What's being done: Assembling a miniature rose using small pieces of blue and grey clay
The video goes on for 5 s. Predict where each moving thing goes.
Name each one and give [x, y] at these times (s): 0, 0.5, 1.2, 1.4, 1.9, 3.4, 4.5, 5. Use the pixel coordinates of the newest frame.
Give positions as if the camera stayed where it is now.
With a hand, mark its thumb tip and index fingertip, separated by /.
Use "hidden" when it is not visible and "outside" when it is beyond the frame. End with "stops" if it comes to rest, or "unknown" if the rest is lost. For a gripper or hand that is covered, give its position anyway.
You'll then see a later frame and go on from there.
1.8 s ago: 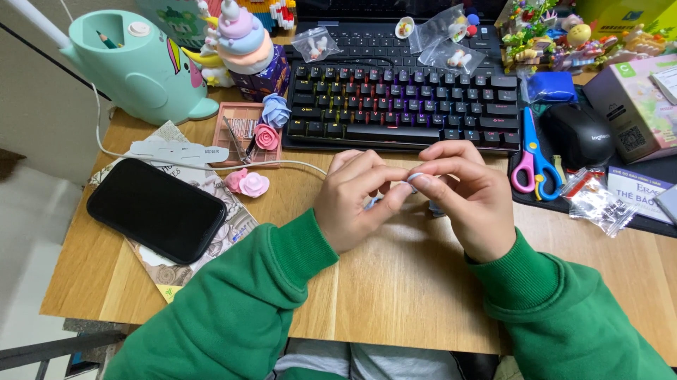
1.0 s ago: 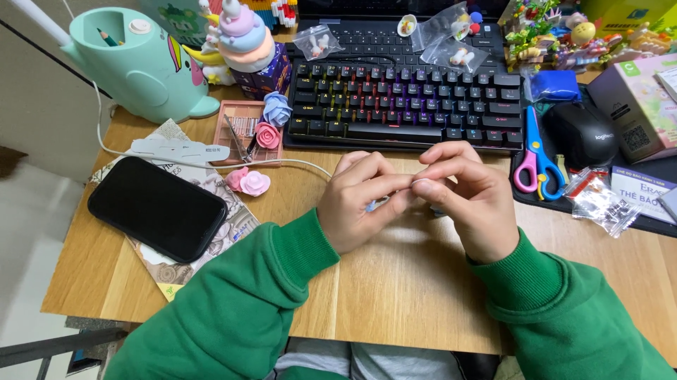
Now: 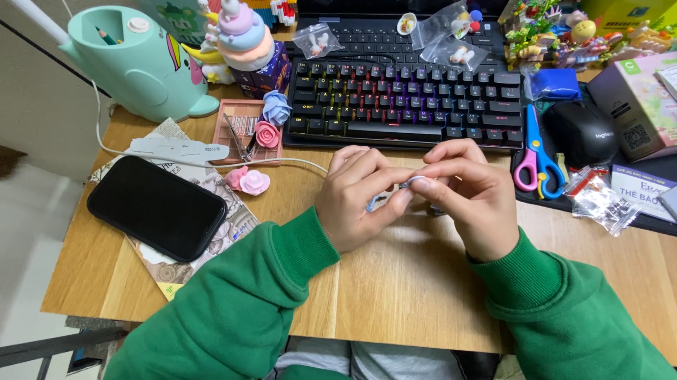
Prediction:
small flat blue-grey clay petal: [414, 179] [414, 177] [408, 181] [407, 182] [409, 180] [396, 158] [406, 165] [410, 171]
left hand: [411, 189]/[415, 179] [412, 192]/[416, 178] [414, 195]/[417, 179] [411, 192]/[409, 187] [410, 193]/[410, 175] [401, 163]/[405, 150] [402, 170]/[406, 167] [405, 171]/[408, 161]
right hand: [417, 182]/[419, 174] [418, 179]/[421, 169] [418, 178]/[418, 167] [413, 181]/[412, 167] [418, 182]/[419, 177] [418, 182]/[407, 153] [417, 177]/[413, 157] [410, 179]/[410, 173]

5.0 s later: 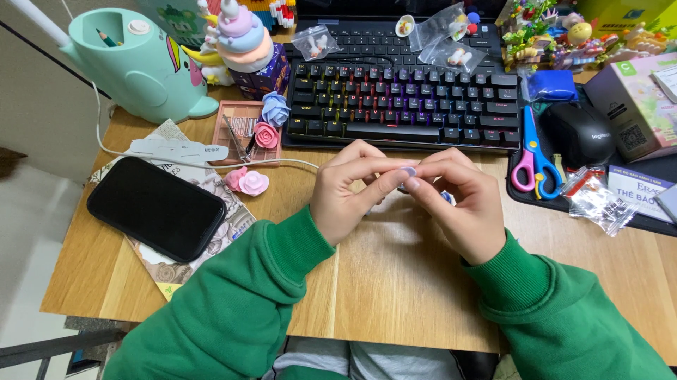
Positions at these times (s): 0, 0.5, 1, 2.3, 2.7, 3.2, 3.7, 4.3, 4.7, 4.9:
left hand: [403, 172]/[406, 161] [401, 172]/[402, 168] [403, 180]/[406, 181] [405, 178]/[405, 171] [402, 173]/[402, 169] [400, 169]/[407, 160] [399, 164]/[405, 162] [403, 170]/[408, 160] [407, 176]/[409, 157] [406, 175]/[404, 166]
right hand: [408, 179]/[409, 173] [410, 178]/[413, 170] [413, 177]/[417, 173] [415, 173]/[417, 171] [408, 178]/[412, 172] [409, 174]/[405, 167] [424, 167]/[415, 157] [410, 175]/[407, 163] [413, 175]/[413, 170] [412, 177]/[412, 174]

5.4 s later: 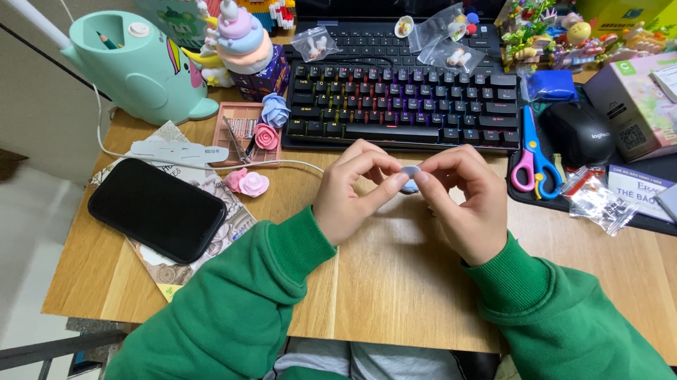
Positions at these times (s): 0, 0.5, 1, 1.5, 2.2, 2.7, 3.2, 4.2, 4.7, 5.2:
left hand: [407, 178]/[404, 171] [405, 178]/[414, 175] [397, 174]/[408, 121] [512, 347]/[549, 234] [437, 195]/[433, 152] [421, 197]/[425, 175] [408, 182]/[414, 181] [404, 167]/[407, 162] [409, 175]/[412, 168] [408, 175]/[410, 168]
right hand: [417, 172]/[419, 169] [404, 183]/[410, 159] [429, 168]/[430, 157] [421, 165]/[421, 150] [427, 166]/[427, 153] [425, 172]/[425, 161] [420, 178]/[422, 161] [426, 171]/[420, 159] [407, 185]/[410, 176] [415, 179]/[419, 170]

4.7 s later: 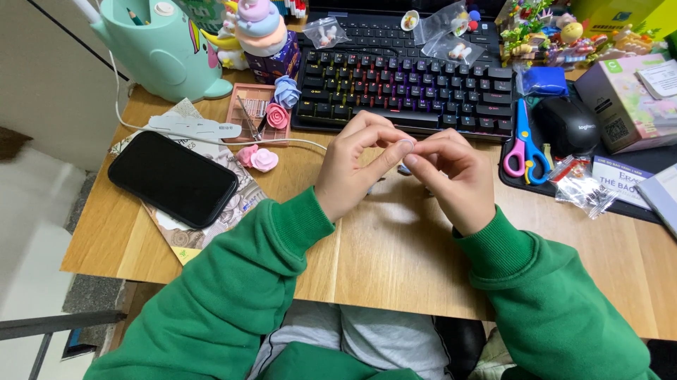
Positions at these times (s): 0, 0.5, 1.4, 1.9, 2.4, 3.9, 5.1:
left hand: [408, 145]/[412, 140] [408, 146]/[410, 141] [407, 150]/[413, 144] [412, 159]/[417, 148] [412, 164]/[419, 156] [405, 149]/[406, 145] [406, 150]/[414, 145]
right hand: [406, 158]/[409, 151] [413, 152]/[418, 145] [416, 147]/[421, 132] [419, 146]/[421, 141] [419, 146]/[417, 139] [418, 148]/[420, 143] [417, 146]/[418, 135]

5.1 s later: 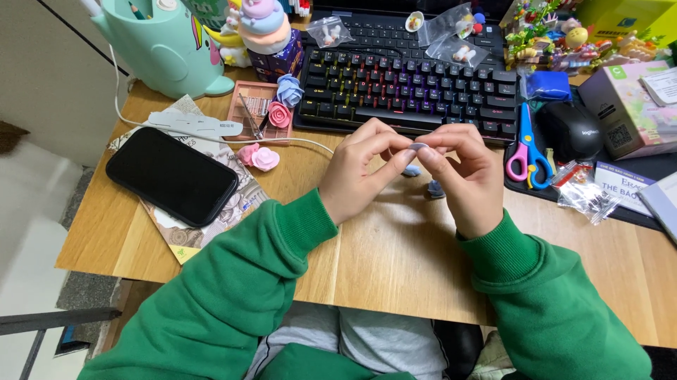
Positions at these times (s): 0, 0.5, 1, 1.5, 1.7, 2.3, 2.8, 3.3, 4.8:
small flat blue-grey clay petal: [419, 146] [415, 149] [409, 141] [402, 133] [405, 137] [416, 145] [420, 147] hidden [416, 154]
left hand: [410, 153]/[418, 147] [413, 157]/[415, 145] [409, 141]/[412, 141] [408, 135]/[412, 114] [408, 141]/[411, 116] [406, 148]/[421, 124] [408, 152]/[416, 153] [416, 167]/[422, 157] [405, 152]/[403, 155]
right hand: [422, 148]/[422, 138] [421, 151]/[424, 151] [429, 144]/[426, 138] [429, 148]/[425, 138] [425, 151]/[421, 136] [417, 147]/[417, 140] [419, 157]/[419, 143] [428, 156]/[425, 151] [427, 155]/[428, 152]

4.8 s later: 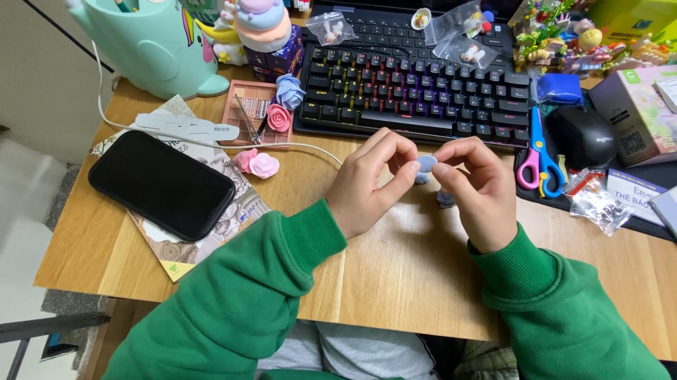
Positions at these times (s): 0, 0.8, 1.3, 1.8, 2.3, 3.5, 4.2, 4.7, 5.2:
small flat blue-grey clay petal: [426, 164] [427, 164] [425, 162] [425, 160] [418, 152] [431, 161] hidden hidden hidden
left hand: [416, 163]/[414, 166] [419, 163]/[418, 162] [422, 164]/[423, 163] [426, 164]/[424, 157] [418, 154]/[426, 150] [429, 169]/[431, 166] [430, 175]/[438, 161] [432, 177]/[438, 177] [431, 178]/[438, 179]
right hand: [437, 164]/[438, 160] [430, 167]/[434, 167] [426, 167]/[431, 164] [431, 165]/[433, 164] [443, 156]/[435, 151] [443, 156]/[438, 155] [438, 162]/[434, 149] [435, 168]/[428, 145] [437, 166]/[427, 146]

